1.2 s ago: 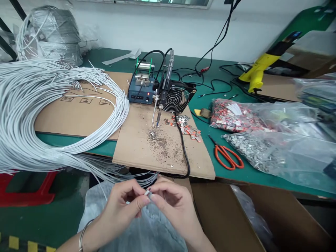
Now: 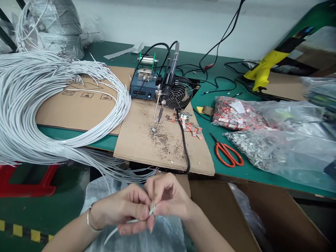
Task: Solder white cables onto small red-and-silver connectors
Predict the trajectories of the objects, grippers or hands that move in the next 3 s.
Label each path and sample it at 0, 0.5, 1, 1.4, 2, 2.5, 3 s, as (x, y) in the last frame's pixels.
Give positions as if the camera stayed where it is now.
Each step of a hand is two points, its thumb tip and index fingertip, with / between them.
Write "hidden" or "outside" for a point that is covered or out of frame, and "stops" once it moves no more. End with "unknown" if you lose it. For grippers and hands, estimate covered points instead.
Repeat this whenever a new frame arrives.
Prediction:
white cable: (138, 220) (148, 192) (147, 186) (145, 187) (146, 197) (148, 195) (148, 191)
left hand: (150, 208)/(151, 226) (146, 191)/(146, 202) (149, 186)/(146, 200) (149, 188)/(150, 196) (146, 195)/(139, 215) (151, 195)/(149, 214) (148, 191)/(149, 202)
right hand: (153, 212)/(158, 210) (152, 190)/(151, 195) (149, 184)/(151, 192) (149, 183)/(150, 194) (146, 195)/(147, 199) (160, 184)/(160, 191) (149, 188)/(151, 192)

